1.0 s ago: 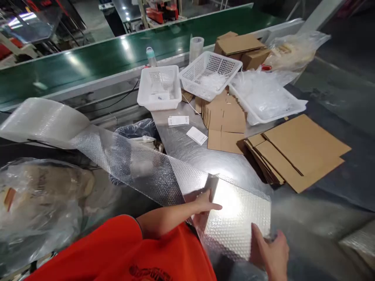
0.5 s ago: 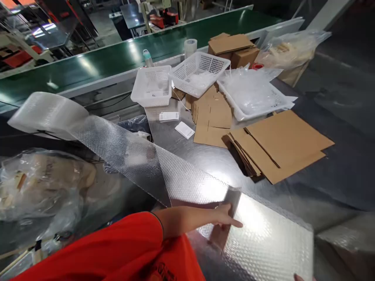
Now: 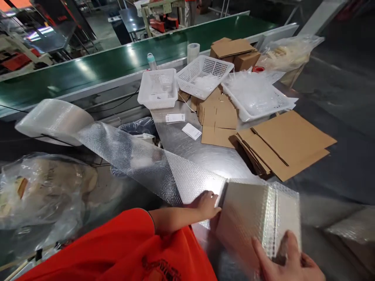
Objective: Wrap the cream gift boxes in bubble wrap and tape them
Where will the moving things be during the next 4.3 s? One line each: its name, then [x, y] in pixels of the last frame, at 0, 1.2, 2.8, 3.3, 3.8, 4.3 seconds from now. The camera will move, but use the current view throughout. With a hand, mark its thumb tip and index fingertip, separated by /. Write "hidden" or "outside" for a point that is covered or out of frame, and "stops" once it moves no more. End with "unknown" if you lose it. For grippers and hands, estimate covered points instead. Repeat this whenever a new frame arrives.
cream gift box: [258, 226] [221, 199] [240, 203] [251, 205] [235, 201] [218, 196]
bubble wrap roll: [57, 122] [50, 106] [55, 123] [41, 118] [48, 117] hidden
left hand: [218, 208]/[217, 195] [189, 178]/[194, 164] [217, 196]/[214, 190] [215, 198]/[217, 191] [185, 190]/[189, 174] unknown

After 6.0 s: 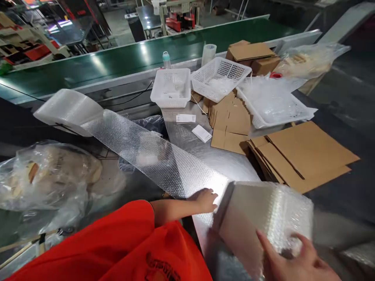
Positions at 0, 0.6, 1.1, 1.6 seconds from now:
cream gift box: hidden [211, 195] [239, 206] [240, 204]
bubble wrap roll: [70, 112] [61, 103] [77, 99] [81, 117]
left hand: [215, 206]/[218, 196] [186, 181]/[192, 169] [199, 187]/[206, 174] [189, 197]/[200, 187]

